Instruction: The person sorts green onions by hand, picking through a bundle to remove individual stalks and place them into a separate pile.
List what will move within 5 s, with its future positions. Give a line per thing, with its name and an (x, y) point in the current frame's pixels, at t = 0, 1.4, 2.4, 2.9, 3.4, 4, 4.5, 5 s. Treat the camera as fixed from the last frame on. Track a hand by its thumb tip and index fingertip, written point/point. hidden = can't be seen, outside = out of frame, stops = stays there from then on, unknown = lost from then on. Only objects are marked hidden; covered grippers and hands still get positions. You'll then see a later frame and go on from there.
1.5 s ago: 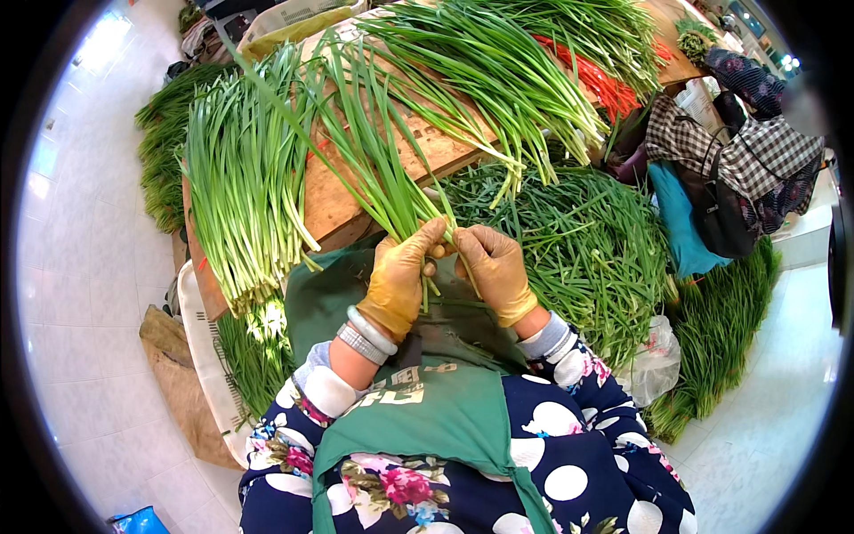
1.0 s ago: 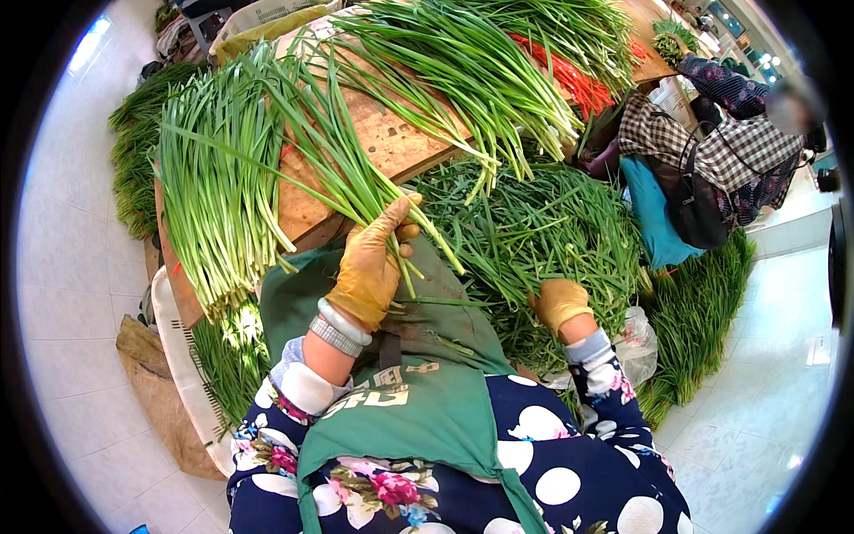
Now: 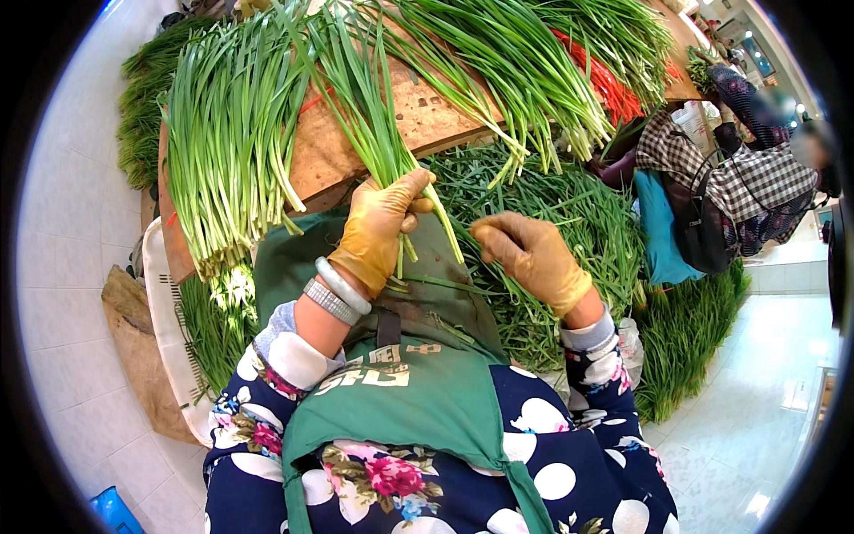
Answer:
bunch of green onions: (370, 123) (372, 105) (399, 98) (371, 92) (361, 114) (290, 77) (359, 111) (375, 120)
left hand: (426, 172)/(429, 175) (434, 161)/(440, 168) (446, 156)/(462, 163) (393, 133)/(420, 146) (403, 165)/(436, 165) (358, 85)/(403, 75) (407, 150)/(438, 149) (423, 162)/(446, 167)
right hand: (476, 246)/(485, 239) (461, 205)/(476, 208) (513, 219)/(500, 241) (507, 151)/(527, 164) (481, 188)/(494, 200) (555, 156)/(568, 174) (541, 151)/(551, 169) (527, 200)/(514, 218)

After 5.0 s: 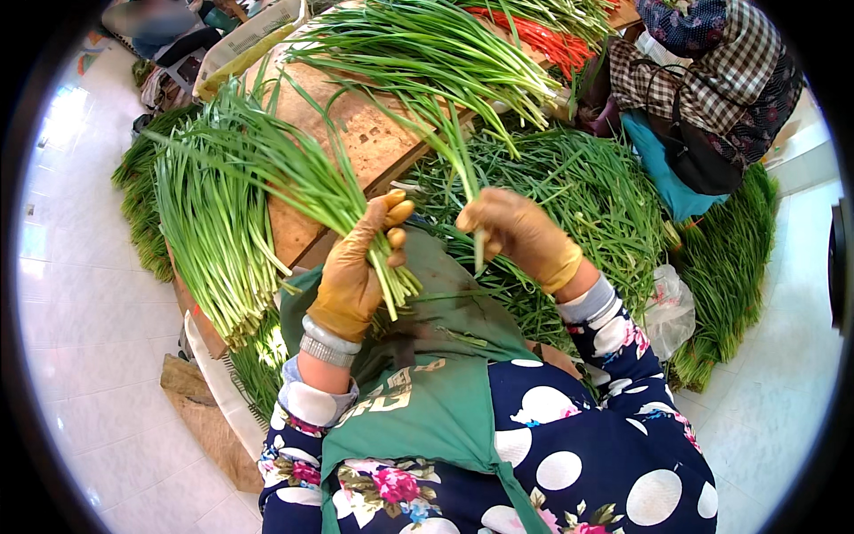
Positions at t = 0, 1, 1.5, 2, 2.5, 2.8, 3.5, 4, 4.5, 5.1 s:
bunch of green onions: (318, 184) (223, 105) (362, 180) (357, 178) (341, 176) (353, 183) (280, 127) (229, 89) (313, 120) (339, 165)
green onion stalk: hidden (428, 123) (412, 187) (433, 215) (433, 187) (421, 193) (661, 14) hidden hidden hidden
green onion stalk: hidden hidden hidden hidden hidden hidden hidden hidden (463, 103) (391, 165)
left hand: (370, 204)/(396, 198) (179, 145)/(247, 74) (407, 208)/(433, 203) (403, 203)/(415, 206) (388, 208)/(410, 205) (410, 220)/(418, 207) (295, 157)/(332, 114) (297, 100)/(331, 80) (334, 146)/(358, 136) (414, 207)/(426, 198)
right hand: (473, 203)/(469, 223) (448, 164)/(426, 183) (432, 240)/(438, 240) (474, 242)/(449, 272) (477, 232)/(470, 217) (444, 247)/(444, 225) (671, 38)/(635, 12) outside (496, 142)/(522, 136) (453, 242)/(465, 247)

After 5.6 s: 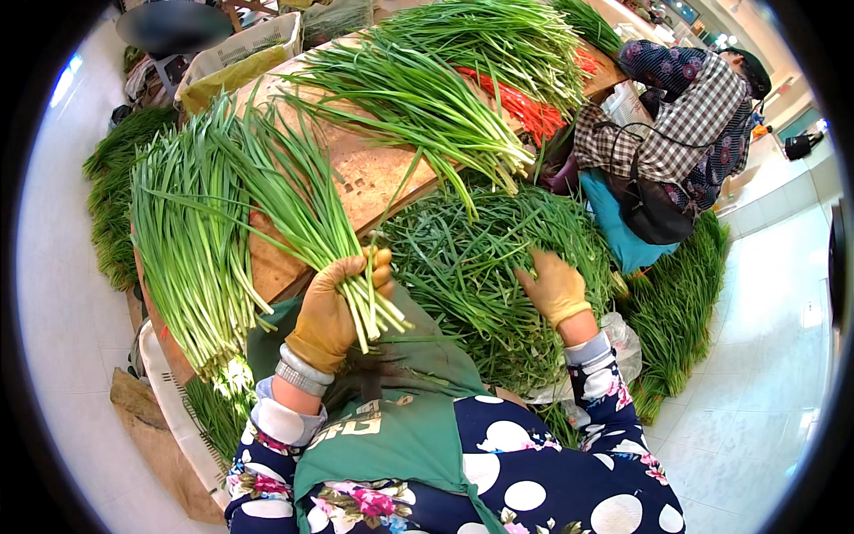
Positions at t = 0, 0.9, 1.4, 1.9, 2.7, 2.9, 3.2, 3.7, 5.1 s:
bunch of green onions: (304, 211) (288, 217) (329, 203) (334, 204) (326, 201) (328, 194) (341, 193) (329, 192) (301, 212)
green onion stalk: hidden (399, 178) (412, 210) (401, 221) (400, 225) (409, 230) (409, 221) (409, 222) hidden
left hand: (355, 259)/(373, 247) (359, 236)/(376, 224) (398, 246)/(398, 233) (398, 243)/(399, 238) (384, 227)/(395, 220) (383, 225)/(406, 213) (398, 230)/(417, 223) (385, 225)/(408, 218) (375, 242)/(381, 237)
right hand: (519, 267)/(531, 261) (428, 229)/(410, 257) (442, 266)/(421, 288) (429, 269)/(418, 266) (431, 270)/(418, 260) (433, 268)/(418, 272) (429, 275)/(423, 275) (428, 270)/(425, 281) (422, 262)/(411, 271)

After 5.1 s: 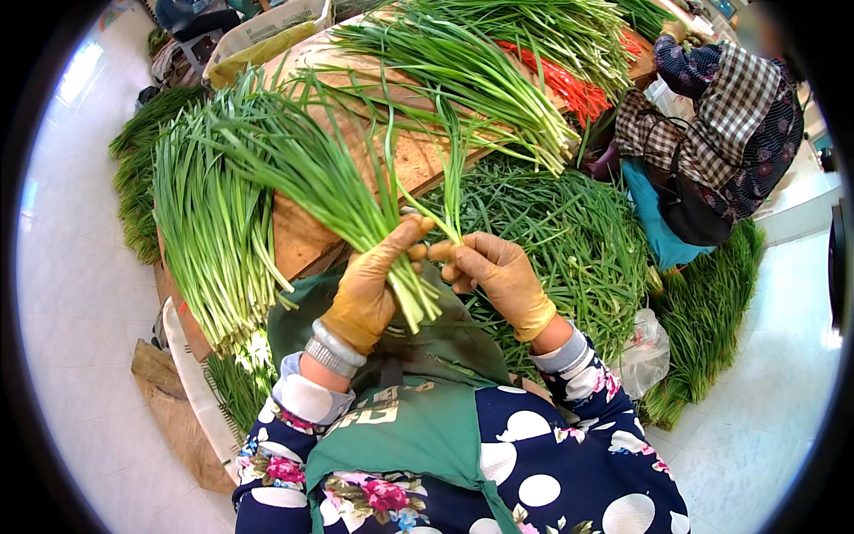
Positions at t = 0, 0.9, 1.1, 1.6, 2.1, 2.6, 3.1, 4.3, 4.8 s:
bunch of green onions: (327, 190) (365, 180) (365, 176) (354, 190) (355, 187) (363, 188) (350, 177) (332, 154) (318, 141)
green onion stalk: (454, 174) (422, 193) (415, 186) (458, 197) (440, 207) (445, 204) (615, 195) hidden hidden
left hand: (405, 223)/(412, 217) (416, 222)/(430, 213) (411, 221)/(425, 212) (412, 240)/(421, 227) (435, 246)/(443, 236) (432, 248)/(437, 236) (396, 231)/(429, 220) (362, 203)/(386, 185) (331, 194)/(351, 170)
right hand: (455, 247)/(443, 255) (502, 256)/(486, 263) (536, 266)/(541, 257) (465, 263)/(470, 260) (479, 271)/(466, 273) (462, 261)/(452, 276) (691, 257)/(640, 246) (629, 66)/(601, 62) (637, 307)/(643, 306)

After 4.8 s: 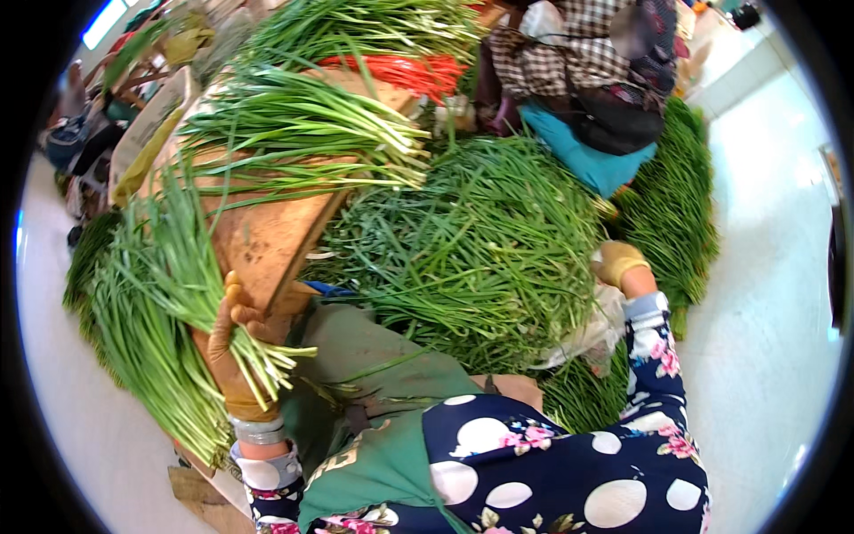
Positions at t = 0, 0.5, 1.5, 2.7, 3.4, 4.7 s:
bunch of green onions: (187, 267) (156, 294) (228, 293) (202, 315) (207, 311) (222, 300)
green onion stalk: hidden hidden hidden (286, 218) (308, 226) (297, 260)
left hand: (220, 307)/(227, 274) (179, 316)/(197, 275) (310, 308)/(312, 300) (256, 320)/(266, 302) (272, 323)/(280, 305) (292, 315)/(307, 293)
right hand: (586, 252)/(594, 247) (381, 174)/(387, 157) (338, 310)/(343, 315) (336, 211)/(340, 210) (358, 226)/(361, 242) (340, 317)/(343, 320)

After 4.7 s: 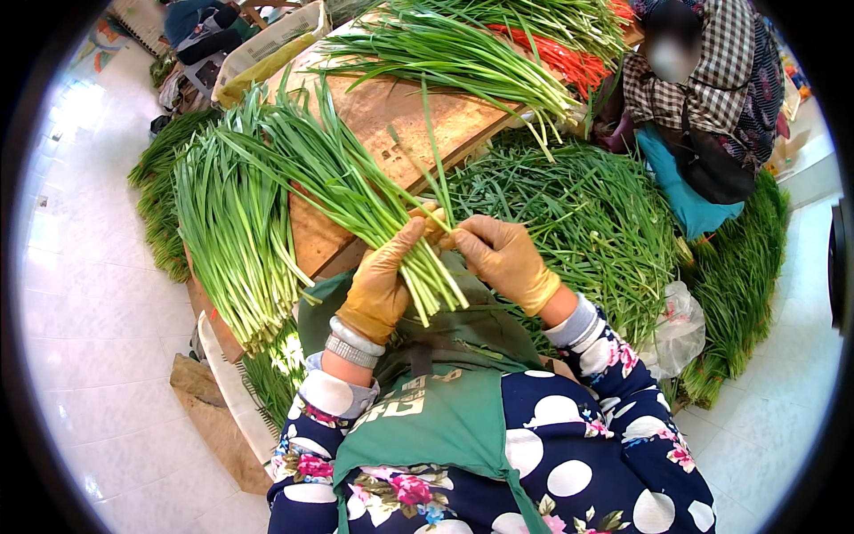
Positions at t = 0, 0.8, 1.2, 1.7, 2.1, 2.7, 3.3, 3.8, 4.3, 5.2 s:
bunch of green onions: (344, 184) (331, 173) (308, 179) (307, 186) (329, 186) (322, 180) (302, 180) (331, 178) (341, 189) (348, 189)
green onion stalk: hidden hidden hidden hidden hidden hidden (456, 58) (406, 191) (414, 191) (412, 212)
left hand: (410, 220)/(427, 209) (378, 201)/(411, 180) (347, 207)/(369, 183) (353, 213)/(373, 195) (403, 224)/(418, 212) (366, 209)/(392, 190) (357, 212)/(375, 197) (416, 213)/(417, 210) (415, 209)/(420, 207) (420, 225)/(423, 211)
right hand: (458, 237)/(455, 244) (559, 156)/(567, 154) (538, 100)/(546, 97) (502, 96)/(507, 103) (459, 237)/(464, 229) (524, 109)/(525, 107) (483, 62)/(479, 75) (461, 251)/(459, 263) (465, 239)/(460, 250) (552, 246)/(556, 237)

